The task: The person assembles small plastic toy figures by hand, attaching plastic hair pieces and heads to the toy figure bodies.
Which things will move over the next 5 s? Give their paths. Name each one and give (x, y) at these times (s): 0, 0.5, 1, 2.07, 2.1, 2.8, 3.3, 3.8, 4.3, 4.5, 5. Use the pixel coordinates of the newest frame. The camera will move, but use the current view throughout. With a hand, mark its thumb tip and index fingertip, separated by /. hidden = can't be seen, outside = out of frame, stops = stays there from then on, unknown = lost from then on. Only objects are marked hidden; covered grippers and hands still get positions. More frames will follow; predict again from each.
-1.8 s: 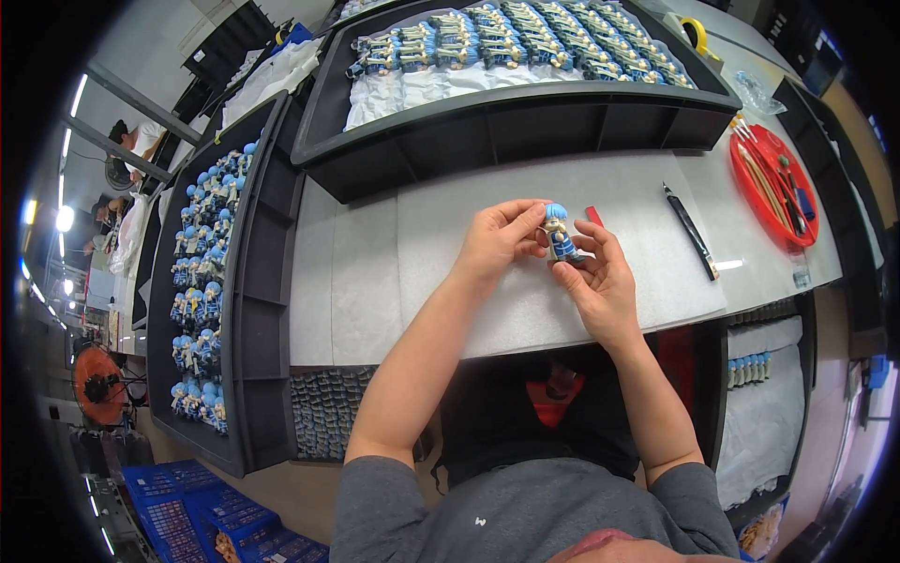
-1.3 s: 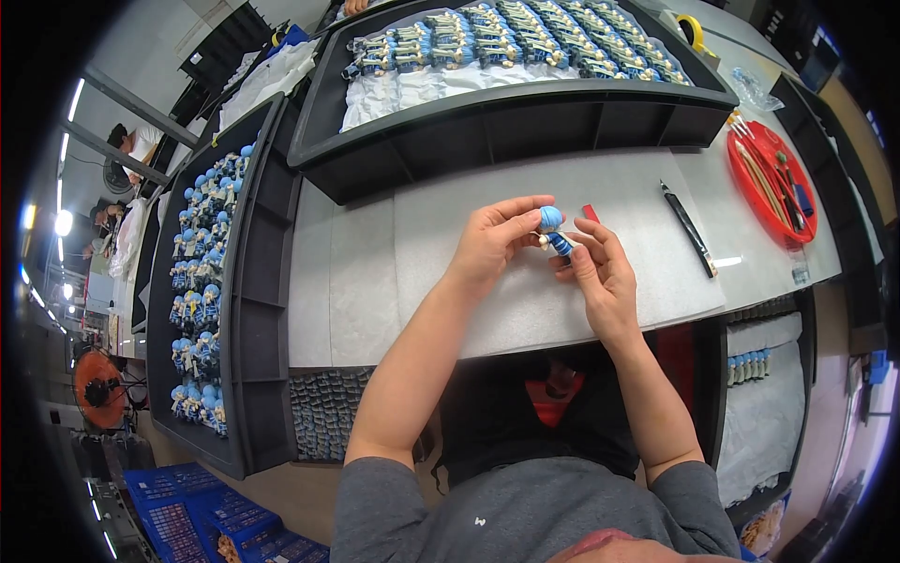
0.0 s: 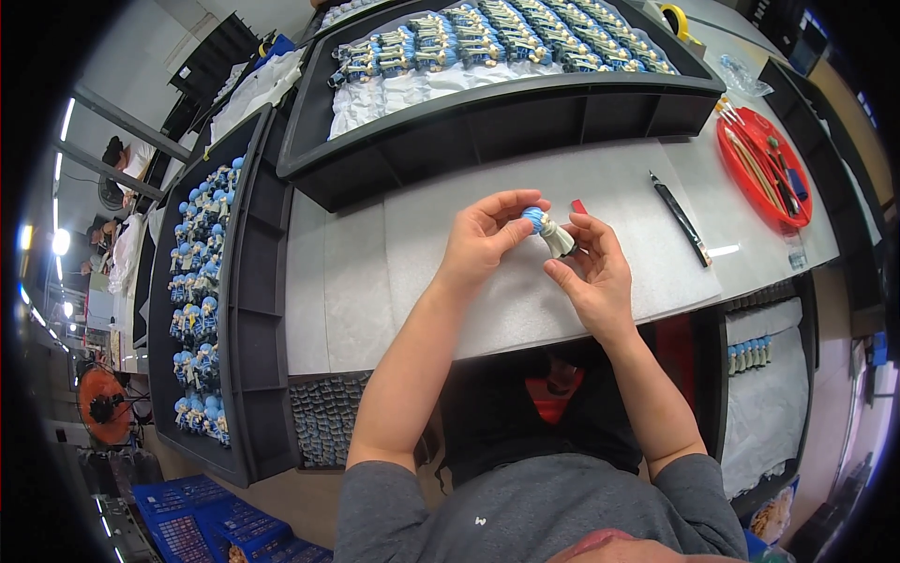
blue-haired toy figure: (548, 232) (547, 231) (548, 235) (527, 236) (529, 238) (789, 337) (767, 352) (769, 350) stops
left hand: (532, 225)/(538, 195) (532, 228)/(540, 193) (532, 233)/(540, 190) (521, 229)/(530, 188) (510, 227)/(519, 186) (486, 223)/(498, 181) (493, 222)/(506, 183) (537, 234)/(542, 208) (567, 271)/(588, 251) (555, 184)/(575, 153) (425, 72)/(445, 36)
right hand: (549, 262)/(571, 217) (550, 262)/(571, 217) (549, 264)/(569, 219) (550, 257)/(555, 229) (551, 256)/(555, 228) (784, 344)/(792, 339) (768, 351)/(770, 349) (787, 281)/(801, 268) (610, 252)/(608, 234) (611, 255)/(611, 236) (611, 256)/(616, 244)

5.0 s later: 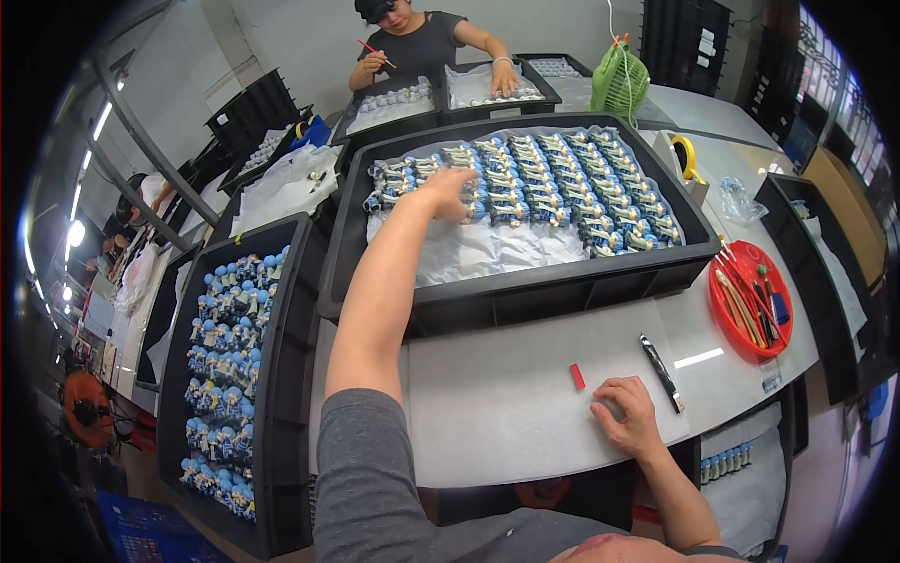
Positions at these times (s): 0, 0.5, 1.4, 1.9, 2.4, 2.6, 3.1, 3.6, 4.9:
blue-haired toy figure: hidden hidden (516, 356) (492, 337) stops
pair of blue-haired toy figures: (468, 207) (471, 207) (514, 386) (501, 397) stops
bunch of three blue-haired toy figures: hidden hidden (471, 173) (492, 185) (506, 193) (507, 195) (560, 352) (545, 362) (537, 351)
left hand: (454, 214)/(475, 174) (453, 221)/(481, 173) (497, 405)/(534, 344) (531, 226)/(538, 169) (501, 229)/(507, 183) (503, 222)/(514, 182) (534, 379)/(574, 342) (535, 371)/(565, 324) (422, 196)/(442, 158)
right hand: (597, 408)/(603, 398) (598, 407)/(603, 398) (599, 403)/(604, 397) (599, 403)/(603, 398) (598, 403)/(603, 398) (596, 410)/(598, 384) (595, 399)/(604, 373) (603, 393)/(611, 364) (605, 390)/(620, 361)

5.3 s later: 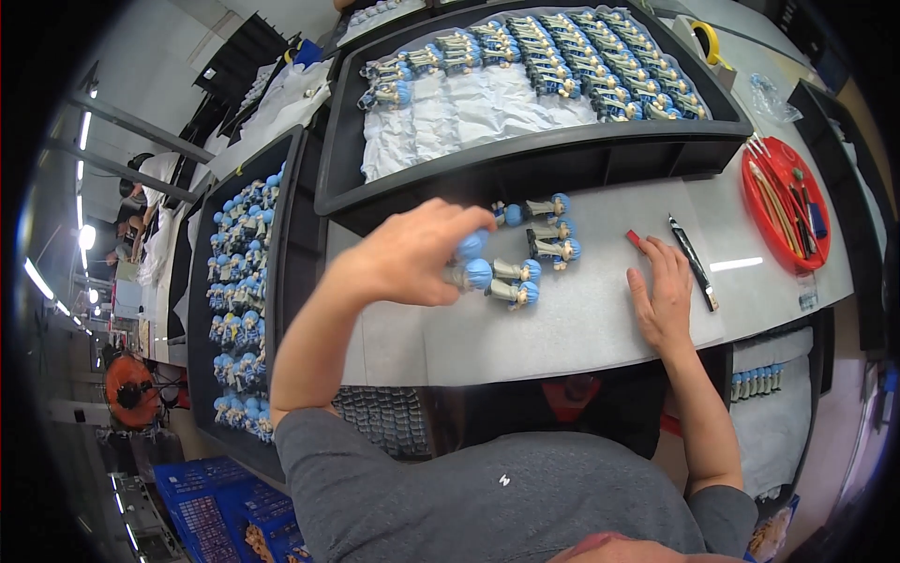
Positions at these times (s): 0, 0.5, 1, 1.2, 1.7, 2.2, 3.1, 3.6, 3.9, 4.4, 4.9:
blue-haired toy figure: (503, 215) (500, 216) (542, 252) (592, 304) (602, 320) (601, 321) (602, 318) (603, 318) (602, 320) (596, 313) (557, 301)
small red and gray sanding pad: (634, 238) (634, 238) (634, 238) (634, 238) (635, 230) (642, 291) (623, 307) (623, 311) (623, 313) (673, 281) (669, 262)
left hand: (448, 279)/(484, 224) (486, 227)/(487, 196) (542, 268)/(538, 244) (590, 316)/(588, 292) (604, 328)/(596, 294) (603, 327)/(598, 305) (602, 328)/(598, 308) (602, 329)/(601, 310) (603, 329)/(601, 313) (597, 326)/(590, 297) (540, 292)/(560, 273)
right hand: (633, 274)/(646, 244) (636, 271)/(646, 243) (644, 270)/(650, 243) (634, 271)/(639, 237) (632, 240)/(633, 217) (652, 287)/(643, 268) (622, 309)/(636, 288) (618, 307)/(642, 298) (617, 308)/(642, 299) (648, 270)/(666, 261) (594, 303)/(588, 293)

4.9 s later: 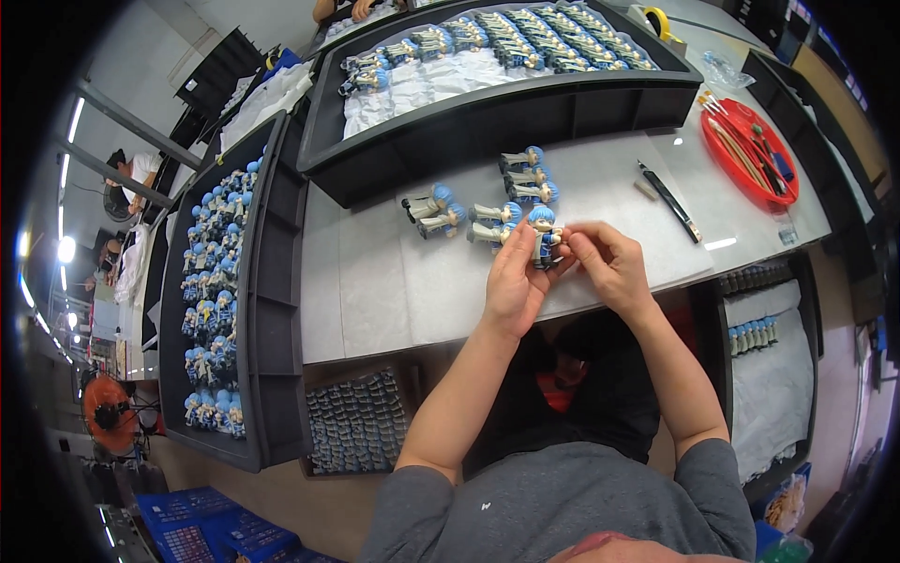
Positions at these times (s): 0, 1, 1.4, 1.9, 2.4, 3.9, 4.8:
blue-haired toy figure: (543, 236) (555, 237) (557, 236) (555, 236) (559, 238) (567, 247) (573, 248)
small red and gray sanding pad: (645, 190) (645, 190) (645, 190) (645, 190) (645, 190) (645, 190) (633, 220)
left hand: (525, 230)/(542, 214) (532, 230)/(548, 214) (535, 231)/(550, 214) (536, 234)/(551, 216) (534, 230)/(557, 221) (555, 241)/(553, 224) (568, 249)/(562, 223)
right hand: (581, 235)/(573, 227) (566, 269)/(570, 222) (567, 268)/(571, 222) (567, 268)/(572, 223) (567, 271)/(576, 219) (630, 204)/(633, 185) (636, 226)/(633, 211)

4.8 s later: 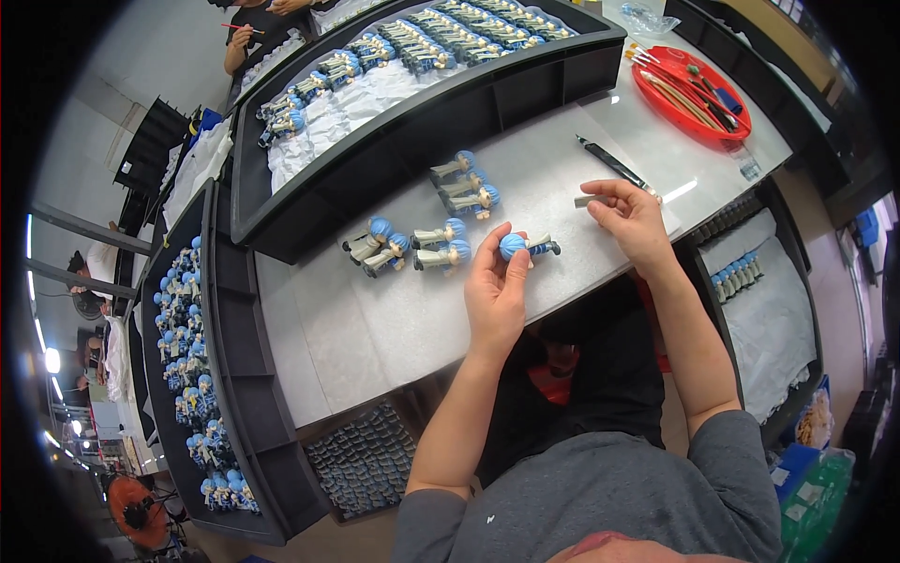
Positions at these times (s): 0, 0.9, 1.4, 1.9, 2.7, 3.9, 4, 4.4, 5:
small red and gray sanding pad: (585, 201) (590, 242) (553, 237) (564, 236) (552, 244) (553, 242) (562, 235) (560, 234) (543, 238)
right hand: (590, 205)/(584, 190) (584, 249)/(584, 233) (554, 232)/(547, 220) (566, 225)/(568, 213) (555, 235)/(565, 230) (560, 230)/(572, 223) (564, 228)/(576, 220) (564, 222)/(578, 216) (551, 240)/(542, 209)

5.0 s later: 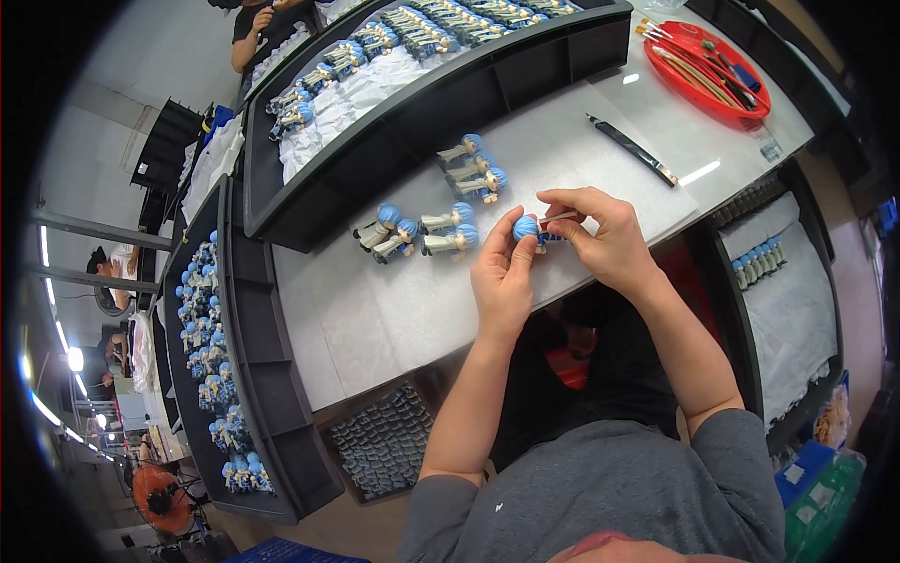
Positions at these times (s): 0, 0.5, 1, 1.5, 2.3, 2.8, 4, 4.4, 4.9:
blue-haired toy figure: (537, 232) (533, 234) (537, 238) (537, 239) (546, 237) (557, 239) (779, 242) (767, 239) hidden
small red and gray sanding pad: (548, 221) (545, 227) (560, 203) (585, 187) stops
left hand: (533, 236)/(521, 206) (532, 235)/(524, 209) (528, 241)/(523, 214) (523, 246)/(522, 212) (523, 236)/(522, 214) (518, 232)/(516, 239) (482, 232)/(499, 237) (482, 238)/(497, 241) (553, 241)/(554, 247)
right hand: (557, 223)/(546, 190) (547, 228)/(558, 208) (558, 205)/(575, 182) (566, 215)/(555, 207) (576, 211)/(557, 206) (554, 266)/(550, 223) (782, 248)/(785, 243) (768, 238)/(773, 236) (773, 185)/(791, 170)

